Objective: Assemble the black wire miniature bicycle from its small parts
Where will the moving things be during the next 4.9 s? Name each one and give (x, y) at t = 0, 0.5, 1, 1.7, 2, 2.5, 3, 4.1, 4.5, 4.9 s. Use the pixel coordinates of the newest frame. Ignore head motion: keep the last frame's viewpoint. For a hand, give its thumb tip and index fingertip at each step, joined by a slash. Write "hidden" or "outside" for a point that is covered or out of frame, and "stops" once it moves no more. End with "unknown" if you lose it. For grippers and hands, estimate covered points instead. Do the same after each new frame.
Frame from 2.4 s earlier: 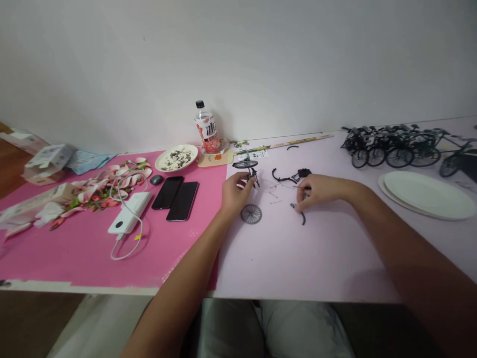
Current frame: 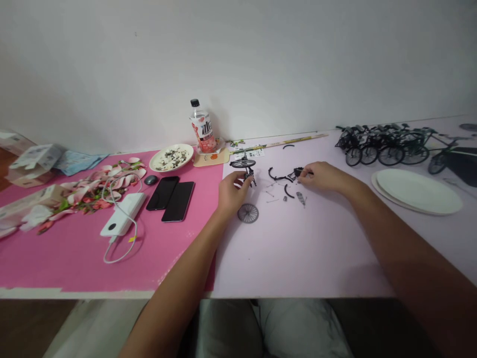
black miniature bicycle frame with front wheel: (248, 171) (248, 171) (248, 171) (249, 171) (249, 171) (257, 174) (260, 175) (262, 176) stops
small thin screwdriver: (306, 174) (304, 175) (301, 176) (304, 176) (302, 177) (284, 177) (276, 185) stops
left hand: (251, 177)/(248, 175) (251, 178)/(248, 175) (251, 178)/(248, 175) (252, 178)/(248, 175) (252, 177)/(248, 175) (257, 180)/(254, 176) (265, 184)/(263, 180) (263, 186)/(264, 183) (262, 187)/(262, 190) (261, 187)/(263, 188)
right hand: (300, 180)/(303, 182) (298, 182)/(298, 183) (297, 184)/(295, 186) (298, 182)/(297, 184) (298, 184)/(297, 186) (275, 178)/(275, 179) (265, 185)/(266, 186) stops

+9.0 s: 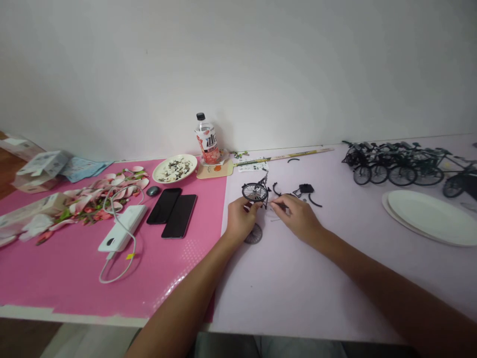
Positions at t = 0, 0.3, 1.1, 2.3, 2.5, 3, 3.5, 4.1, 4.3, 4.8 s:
black miniature bicycle frame with front wheel: (261, 193) (261, 193) (260, 193) (261, 194) (261, 194) (259, 193) (262, 194) (263, 191) (268, 193) (273, 194)
left hand: (260, 202)/(261, 203) (259, 202)/(260, 204) (259, 203)/(260, 204) (261, 204)/(260, 205) (261, 204)/(261, 205) (261, 203)/(259, 205) (262, 205)/(262, 205) (265, 199)/(261, 192) (271, 204)/(269, 197) (275, 210)/(274, 200)
right hand: (274, 204)/(274, 209) (274, 204)/(277, 211) (274, 204)/(279, 211) (272, 206)/(279, 212) (273, 205)/(281, 213) (273, 207)/(277, 210) (274, 204)/(284, 214) (279, 199)/(277, 198) (277, 203)/(270, 195) (276, 204)/(267, 197)

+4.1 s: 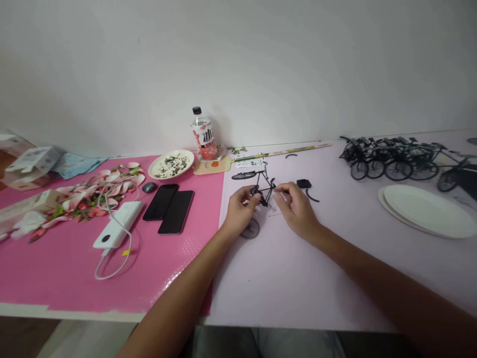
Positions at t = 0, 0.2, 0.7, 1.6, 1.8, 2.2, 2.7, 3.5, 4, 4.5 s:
black miniature bicycle frame with front wheel: (260, 186) (266, 188) stops
small thin screwdriver: (282, 192) (278, 195) (276, 199) stops
left hand: (262, 194)/(258, 188) (268, 199)/(266, 192) (272, 205)/(271, 195) (271, 205)/(271, 194) (272, 205)/(271, 194) (271, 205)/(262, 190) (269, 205)/(259, 191) stops
right hand: (277, 194)/(274, 193) (274, 198)/(268, 190) (273, 199)/(264, 193) (272, 198)/(267, 197) (272, 199)/(268, 199) (272, 199)/(269, 200) (273, 200)/(267, 196) (273, 201)/(267, 199) stops

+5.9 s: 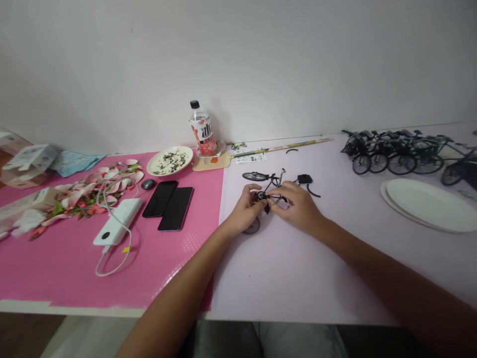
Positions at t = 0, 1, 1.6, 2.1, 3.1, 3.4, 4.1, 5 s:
small thin screwdriver: (275, 196) (285, 188) (284, 188) (279, 193) (277, 195) (279, 195) (287, 185) (285, 183)
left hand: (268, 200)/(261, 190) (266, 195)/(261, 188) (267, 196)/(264, 189) (264, 195)/(264, 191) (258, 194)/(260, 191) (260, 195)/(262, 192) (266, 193)/(259, 183) (269, 197)/(258, 183)
right hand: (273, 200)/(267, 197) (278, 186)/(279, 190) (276, 188)/(278, 192) (272, 195)/(272, 194) (273, 197)/(272, 197) (272, 194)/(278, 202) (284, 184)/(280, 176) (282, 182)/(277, 176)

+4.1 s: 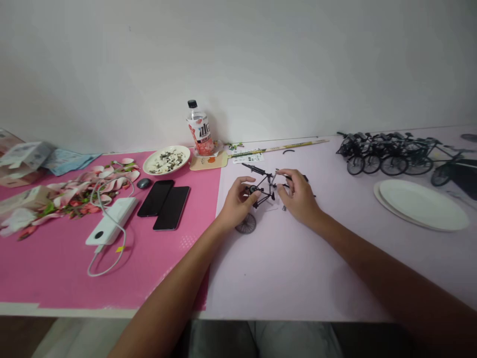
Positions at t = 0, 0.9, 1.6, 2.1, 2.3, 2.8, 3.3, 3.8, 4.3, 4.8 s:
small thin screwdriver: (282, 185) (281, 183) (277, 193) (277, 196) (277, 196) (277, 195) (282, 189) (277, 190) stops
right hand: (280, 184)/(276, 176) (278, 182)/(273, 176) (268, 191)/(265, 189) (267, 192)/(266, 192) (266, 192)/(265, 193) (267, 193)/(265, 193) (277, 193)/(272, 188) (271, 190)/(268, 192) (268, 191)/(268, 193) (269, 194)/(267, 195)

